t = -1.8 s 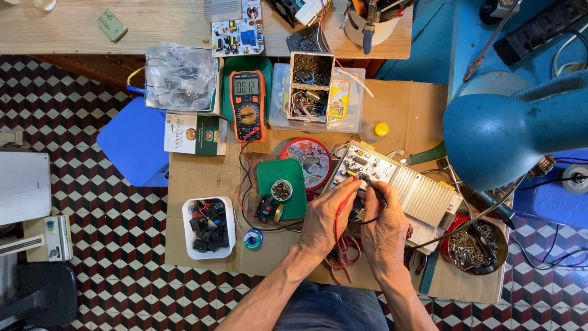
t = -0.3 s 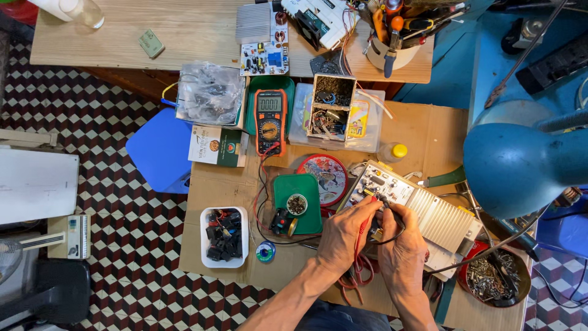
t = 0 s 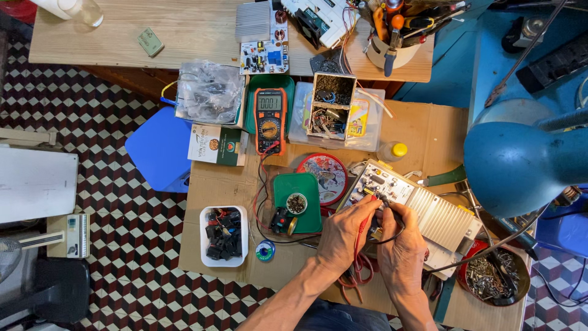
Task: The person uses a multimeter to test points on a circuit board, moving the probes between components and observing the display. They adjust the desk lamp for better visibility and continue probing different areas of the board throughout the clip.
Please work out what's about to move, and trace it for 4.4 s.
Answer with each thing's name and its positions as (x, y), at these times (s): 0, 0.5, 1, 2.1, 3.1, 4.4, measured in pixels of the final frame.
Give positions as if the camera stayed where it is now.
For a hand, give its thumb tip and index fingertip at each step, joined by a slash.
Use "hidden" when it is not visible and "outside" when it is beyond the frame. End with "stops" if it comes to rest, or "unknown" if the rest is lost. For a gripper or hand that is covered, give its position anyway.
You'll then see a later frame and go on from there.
red multimeter probe: (367, 217) (366, 217) (364, 217) (354, 214) (340, 212) (350, 209)
black multimeter probe: (390, 208) (391, 208) (390, 208) (409, 226) (395, 223) (381, 220)
left hand: (370, 219)/(376, 201) (368, 220)/(376, 199) (370, 217)/(375, 199) (361, 216)/(362, 202) (347, 214)/(344, 205) (357, 210)/(355, 199)
right hand: (387, 213)/(391, 206) (386, 214)/(390, 206) (385, 214)/(388, 207) (409, 234)/(414, 224) (390, 227)/(396, 214) (377, 224)/(381, 212)

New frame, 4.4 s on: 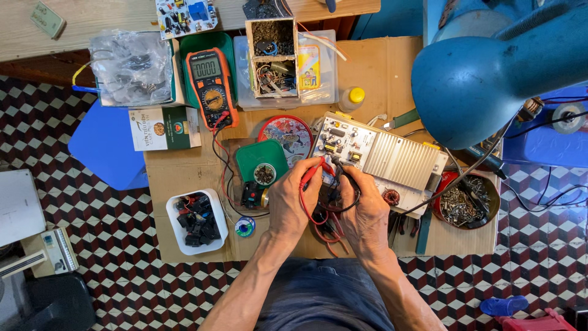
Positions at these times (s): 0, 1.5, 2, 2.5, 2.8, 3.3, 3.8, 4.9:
black multimeter probe: (346, 176) (344, 173) (344, 173) (344, 173) (343, 174) (343, 176) (356, 172) (359, 157)
right hand: (343, 181)/(346, 168) (343, 183)/(348, 169) (343, 183)/(348, 169) (343, 183)/(348, 169) (343, 184)/(346, 170) (341, 184)/(345, 170) (354, 181)/(360, 168) (360, 156)/(363, 155)

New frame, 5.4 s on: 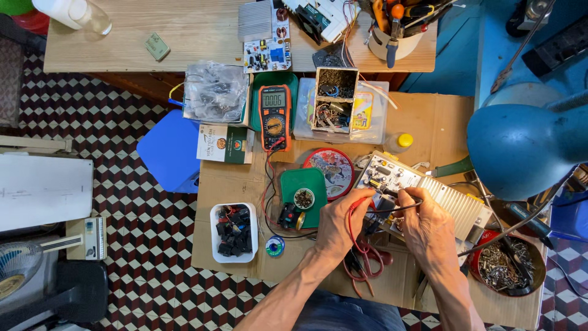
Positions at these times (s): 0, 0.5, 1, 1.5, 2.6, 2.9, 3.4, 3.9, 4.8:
red multimeter probe: (361, 200) (361, 199) (362, 199) (360, 198) (328, 206) (327, 206) (325, 209) (328, 212) (349, 252)
black multimeter probe: (398, 195) (399, 195) (398, 196) (398, 196) (433, 197) (423, 198) (421, 198) (427, 207) (363, 245)
left hand: (368, 201)/(370, 189) (370, 201)/(371, 189) (370, 201)/(372, 190) (370, 200)/(371, 188) (334, 208)/(333, 198) (336, 209)/(335, 198) (335, 211)/(335, 200) (338, 211)/(338, 204) (350, 277)/(363, 258)
right hand: (403, 194)/(405, 193) (402, 195)/(405, 193) (403, 195)/(405, 193) (404, 197)/(405, 194) (438, 211)/(441, 200) (429, 210)/(431, 200) (426, 208)/(428, 199) (433, 226)/(437, 214) (369, 304)/(358, 269)

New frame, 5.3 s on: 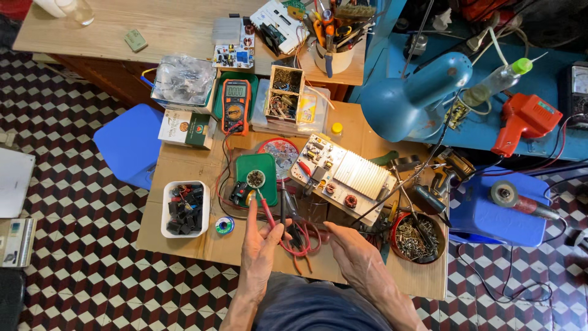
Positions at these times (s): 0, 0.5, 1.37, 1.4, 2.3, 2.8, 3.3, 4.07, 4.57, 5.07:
red multimeter probe: (267, 211) (302, 220) (284, 221) (284, 220) (290, 204) (277, 190) (272, 201) (294, 208) hidden hidden
black multimeter probe: (283, 208) (312, 213) (294, 215) (294, 215) (309, 198) (302, 194) (287, 185) (308, 208) hidden hidden
black power cord with plug: (433, 154) (433, 154) (433, 154) (433, 154) (433, 154) (433, 154) (433, 154) (433, 154) (433, 154) (438, 130)
left hand: (279, 228)/(259, 201) (308, 238)/(311, 223) (281, 240)/(289, 237) (280, 239)/(288, 236) (294, 217)/(301, 214) (281, 203)/(271, 184) (272, 208)/(271, 189) (300, 225)/(301, 218) unknown
right hand: (334, 243)/(331, 223) (334, 246)/(329, 234) (288, 236)/(292, 224) (286, 236)/(291, 225) (308, 213)/(303, 205) (311, 215)/(307, 201) (276, 211)/(279, 186) (418, 197)/(407, 196) (511, 102)/(504, 97) (450, 77)/(444, 66)

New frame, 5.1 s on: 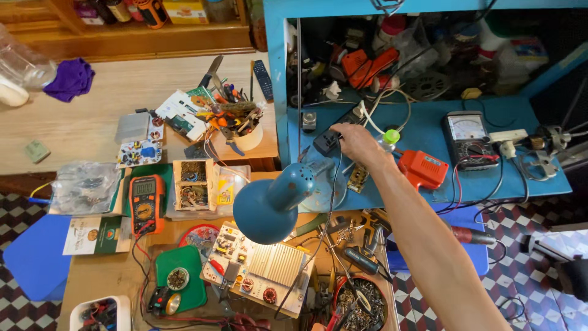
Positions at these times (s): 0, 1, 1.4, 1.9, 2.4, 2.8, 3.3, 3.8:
red multimeter probe: hidden (302, 306) (294, 305) (283, 313) (185, 323) (154, 302) (163, 299) (137, 250)
black multimeter probe: hidden (313, 294) (304, 293) (293, 300) (197, 310) (166, 293) (178, 296) (222, 278)
black power cord with plug: (334, 198) (331, 200) (344, 198) (351, 204) (341, 280) (320, 317) hidden hidden
left hand: (323, 323)/(318, 313) (315, 305)/(311, 298) (301, 322)/(294, 316) (289, 330)/(284, 325) outside/(209, 327) (158, 322)/(171, 320) (159, 319)/(166, 330) (137, 261)/(146, 242)
right hand: (338, 139)/(331, 129) (328, 144)/(328, 135) (337, 138)/(334, 126) (351, 139)/(352, 123) (371, 241)/(384, 229) outside/(359, 324) (182, 330)/(181, 297) (213, 283)/(222, 267)

